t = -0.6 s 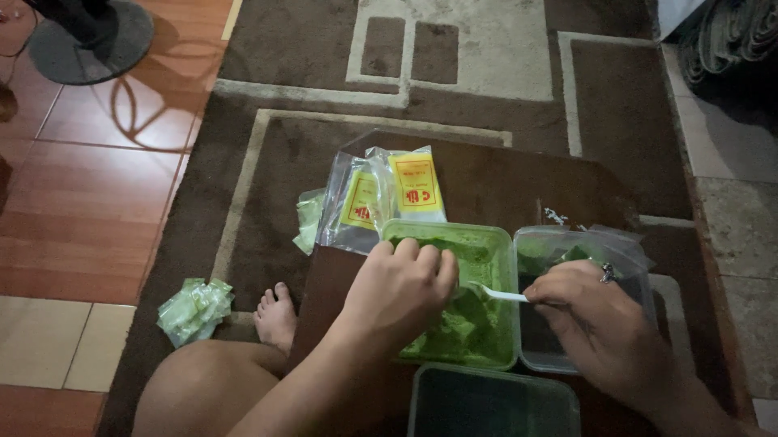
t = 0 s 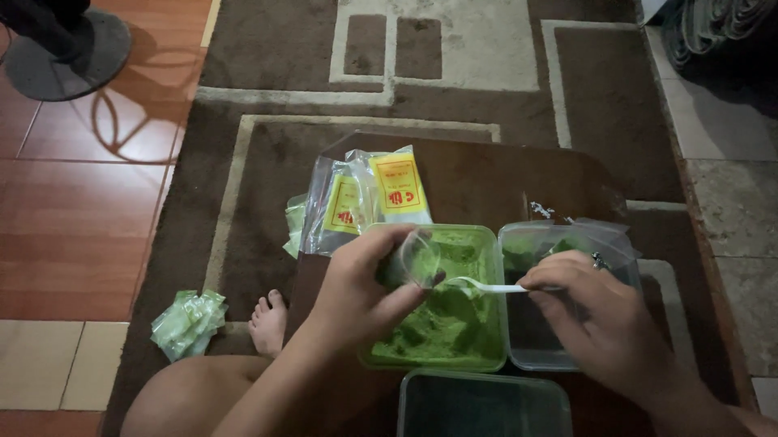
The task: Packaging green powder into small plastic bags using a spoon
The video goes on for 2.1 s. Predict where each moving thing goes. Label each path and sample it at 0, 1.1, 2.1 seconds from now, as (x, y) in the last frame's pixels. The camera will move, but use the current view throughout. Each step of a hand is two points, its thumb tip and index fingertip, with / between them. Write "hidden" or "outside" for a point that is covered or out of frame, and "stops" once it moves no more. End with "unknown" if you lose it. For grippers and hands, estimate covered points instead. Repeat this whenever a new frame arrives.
small clear plastic bag: (416, 261) (374, 244) (404, 242)
left hand: (438, 281)/(426, 237) (417, 259)/(406, 213) (423, 279)/(410, 231)
right hand: (533, 294)/(524, 288) (534, 303)/(523, 301) (569, 281)/(577, 228)

